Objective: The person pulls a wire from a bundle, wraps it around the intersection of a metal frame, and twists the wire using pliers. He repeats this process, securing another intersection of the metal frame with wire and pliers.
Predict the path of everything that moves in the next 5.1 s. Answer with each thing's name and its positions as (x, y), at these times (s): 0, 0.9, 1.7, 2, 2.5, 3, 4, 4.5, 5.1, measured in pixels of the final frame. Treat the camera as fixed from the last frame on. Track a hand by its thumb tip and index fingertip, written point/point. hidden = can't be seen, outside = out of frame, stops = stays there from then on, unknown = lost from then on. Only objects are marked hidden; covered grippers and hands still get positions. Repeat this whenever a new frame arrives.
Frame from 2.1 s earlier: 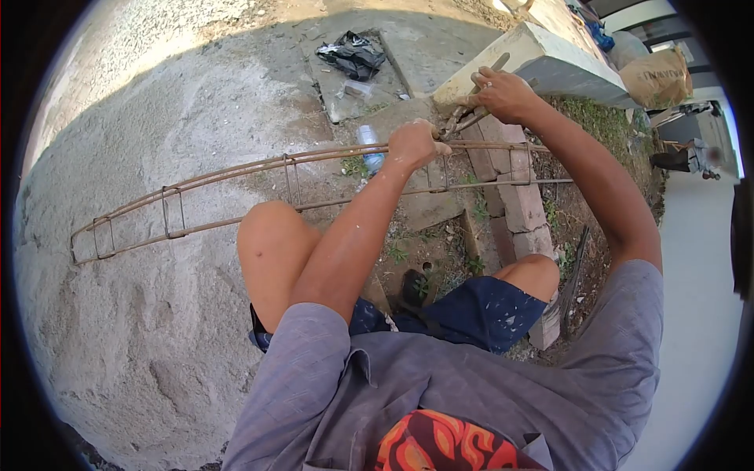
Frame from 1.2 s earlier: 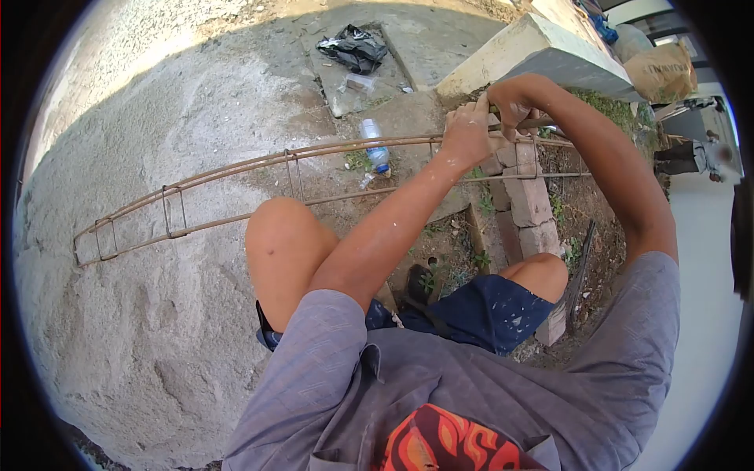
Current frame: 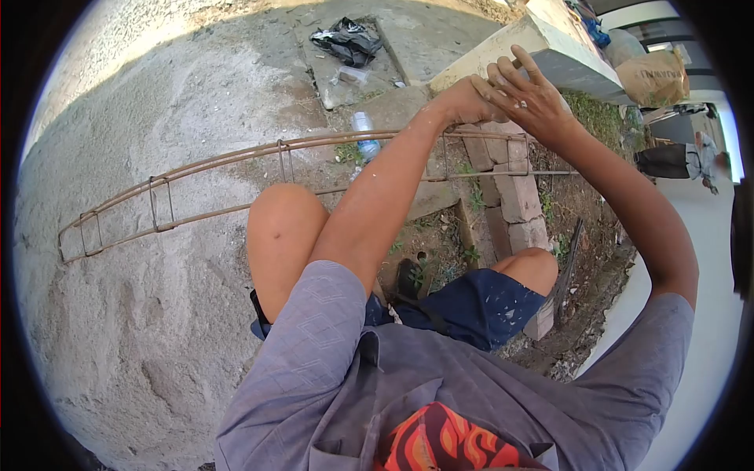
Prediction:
long rebar cage frame: (296, 167) (296, 167) (296, 167) (296, 167) (299, 170) (300, 169) (304, 171) (306, 143) (360, 127)
metal pliers: hidden hidden hidden (479, 120) (505, 127) (580, 155) (399, 205) stops
left hand: (505, 118)/(496, 111) (506, 145)/(504, 132) (520, 129)/(509, 122) (485, 103)/(467, 101) (433, 160)/(416, 168) (441, 146)/(437, 158) (278, 149)/(276, 165) (276, 114)/(282, 133) (238, 77)/(220, 72)
right hand: (502, 94)/(501, 85) (513, 145)/(517, 139) (515, 104)/(516, 97) (532, 131)/(529, 120) (556, 140)/(548, 127) (595, 202)/(602, 173) (523, 170)/(533, 163) (532, 141)/(530, 142) (483, 130)/(481, 135)

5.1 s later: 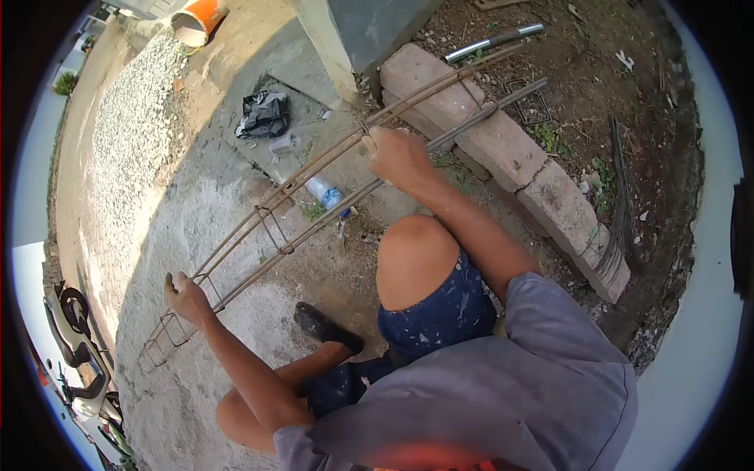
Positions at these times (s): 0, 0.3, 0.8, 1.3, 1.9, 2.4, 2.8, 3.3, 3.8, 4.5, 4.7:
long rebar cage frame: (278, 226) (286, 228) (293, 212) (272, 225) stops
bundle of tie wire: (620, 188) (620, 188) (625, 165) (538, 162) (505, 170) (507, 164) (498, 171) (495, 173) (497, 173) (502, 179) (502, 178)
left hand: (178, 274)/(171, 275) (247, 216)/(249, 209) (308, 190)/(311, 183) (448, 94)/(438, 85) (393, 105)/(386, 96) (406, 135)/(406, 129) (437, 131)/(434, 132) (456, 146)/(453, 152) (396, 113)/(394, 112) (396, 149)/(413, 154) (396, 140)/(407, 138)
right hand: (368, 146)/(377, 147) (474, 135)/(478, 122) (614, 176)/(626, 160) (557, 195)/(563, 148) (519, 201)/(523, 150) (519, 195)/(523, 147) (506, 198)/(512, 151) (504, 201)/(513, 153) (508, 203)/(516, 155) (514, 212)/(517, 163) (513, 209)/(519, 161)

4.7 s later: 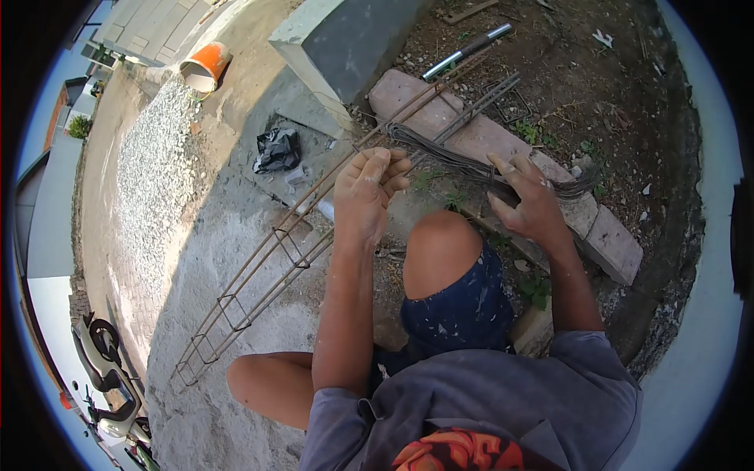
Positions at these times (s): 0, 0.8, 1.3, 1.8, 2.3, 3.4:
bundle of tie wire: (481, 172) (482, 167) (608, 133) (611, 166) stops
single strand of tie wire: (379, 132) (378, 137) (229, 212) (177, 133) (277, 180) (228, 226)
left hand: (380, 153)/(391, 151) (348, 153)/(352, 149) (150, 234)/(156, 223) unknown
right hand: (498, 198)/(494, 154) (506, 191)/(497, 152) (612, 147)/(618, 119) (218, 189)/(209, 157) (275, 104)/(287, 111) (253, 215)/(242, 212)

